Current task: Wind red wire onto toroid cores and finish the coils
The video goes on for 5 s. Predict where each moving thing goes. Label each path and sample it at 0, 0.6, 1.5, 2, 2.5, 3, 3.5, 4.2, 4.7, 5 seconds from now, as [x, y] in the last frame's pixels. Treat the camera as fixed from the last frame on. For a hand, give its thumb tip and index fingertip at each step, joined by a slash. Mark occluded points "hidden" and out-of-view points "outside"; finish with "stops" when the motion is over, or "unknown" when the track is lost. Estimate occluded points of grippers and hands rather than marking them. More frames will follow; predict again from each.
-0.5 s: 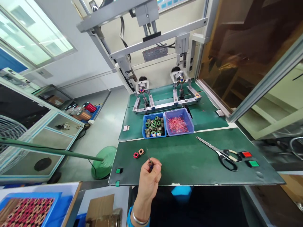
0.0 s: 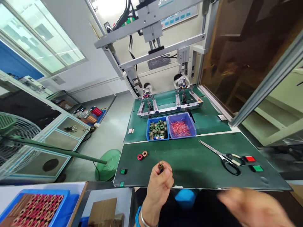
small green toroid core: [161, 166] [167, 171] [178, 174] [181, 176] [182, 180] [181, 178] [179, 174] [176, 171] [179, 174] [179, 173]
thin metal pick tool: hidden [168, 170] [179, 169] [184, 170] [188, 173] [183, 172] [179, 167] [188, 189] [194, 187] [191, 193]
loose copper wire strand: hidden hidden [189, 187] hidden hidden hidden [201, 171] hidden hidden hidden
left hand: [170, 170]/[169, 173] [180, 174]/[175, 174] [177, 176]/[182, 176] [181, 179]/[181, 175] [184, 182]/[184, 178] [184, 179]/[182, 178] [181, 176]/[183, 173] [175, 170]/[181, 170] [179, 173]/[183, 175] [176, 173]/[182, 172]
right hand: [212, 193]/[207, 206] [187, 177]/[182, 172] [195, 183]/[194, 190] [188, 179]/[186, 182] [189, 179]/[187, 182] [192, 186]/[195, 199] [183, 182]/[183, 187] [190, 198]/[201, 221] [193, 195]/[208, 216] [192, 201]/[207, 223]

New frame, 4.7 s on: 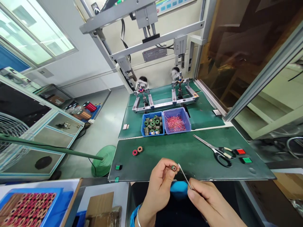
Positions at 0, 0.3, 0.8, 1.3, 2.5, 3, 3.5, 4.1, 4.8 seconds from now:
small green toroid core: [174, 168] [173, 167] [174, 170] [179, 173] [173, 169] [179, 175] [180, 173] [185, 174] [170, 163]
thin metal pick tool: [187, 181] [185, 186] [185, 186] [186, 185] [188, 192] [183, 184] [180, 167] [175, 162] [170, 156]
left hand: [173, 168]/[177, 169] [171, 168]/[176, 167] [174, 170]/[179, 169] [179, 175]/[183, 175] [178, 172]/[179, 165] [185, 180]/[185, 172] [187, 177]/[186, 169] [181, 176]/[190, 166] [174, 164]/[178, 165]
right hand: [186, 188]/[200, 207] [186, 195]/[199, 214] [185, 192]/[197, 208] [187, 189]/[189, 200] [188, 198]/[200, 212] [181, 194]/[194, 204] [191, 181]/[189, 180] [188, 173]/[187, 181] [193, 181]/[190, 188]

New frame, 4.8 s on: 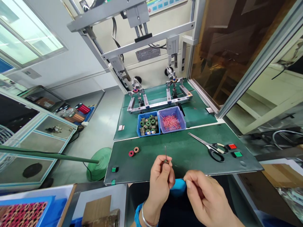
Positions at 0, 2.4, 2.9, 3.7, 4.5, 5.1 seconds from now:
small green toroid core: [166, 162] [152, 163] [168, 170] [172, 170] stops
thin metal pick tool: [166, 155] hidden [168, 162] [178, 162] [174, 162] [174, 162]
left hand: [170, 163]/[174, 163] [158, 165]/[155, 162] [167, 172]/[171, 174] [172, 170]/[176, 175] [171, 169]/[176, 171] [171, 166]/[175, 174]
right hand: [189, 177]/[185, 184] [200, 164]/[193, 160] [176, 170]/[171, 171] [175, 166]/[174, 174] [177, 171]/[174, 173] [179, 171]/[177, 178]

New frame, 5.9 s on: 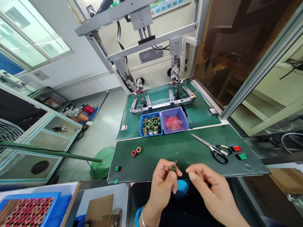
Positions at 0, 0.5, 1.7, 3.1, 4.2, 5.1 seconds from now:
small green toroid core: [173, 168] [175, 171] [176, 171] [178, 168] [180, 170] [177, 168]
left hand: [173, 170]/[174, 166] [178, 174]/[175, 169] [176, 172]/[179, 167] [181, 170]/[179, 167] [180, 172]/[178, 168] [179, 171]/[176, 166]
right hand: [190, 174]/[187, 178] [183, 175]/[178, 175] [180, 174]/[178, 177] [184, 169]/[180, 169] [186, 171]/[181, 172] [185, 177]/[186, 179]

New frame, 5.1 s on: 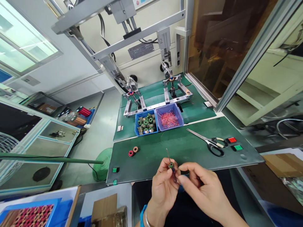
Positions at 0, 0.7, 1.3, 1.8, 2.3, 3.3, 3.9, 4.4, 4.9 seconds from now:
thin metal pick tool: [170, 161] [162, 146] [161, 137] stops
left hand: [173, 169]/[171, 164] [161, 148]/[162, 145] [248, 184]/[249, 202] [248, 196]/[244, 187] [236, 190]/[229, 189] [148, 166]/[147, 162] [130, 148]/[132, 144] [120, 140]/[121, 137] [122, 110]/[121, 108]
right hand: [180, 174]/[181, 176] [244, 180]/[244, 191] outside/[294, 215] unknown

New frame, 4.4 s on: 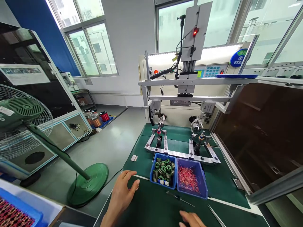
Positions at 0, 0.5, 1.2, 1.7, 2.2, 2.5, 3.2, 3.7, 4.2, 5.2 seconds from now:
red-wound toroid core: [159, 131] [159, 131] [159, 128] [159, 170] [160, 220] stops
copper-wound toroid core: [202, 137] [202, 137] [203, 131] [172, 222] outside stops
bare green toroid core: hidden hidden hidden hidden hidden hidden [163, 169] [160, 173] [160, 171] [161, 176]
bare green toroid core: hidden hidden hidden hidden hidden hidden [185, 176] [193, 162] [198, 134] hidden
left hand: [138, 178]/[137, 173] [153, 148]/[151, 144] [160, 122]/[161, 124] [161, 170]/[164, 166] [162, 226]/[165, 202] [159, 173]/[163, 170] [165, 172]/[162, 165] [164, 178]/[160, 170] [164, 174]/[161, 168] [171, 185]/[166, 173]

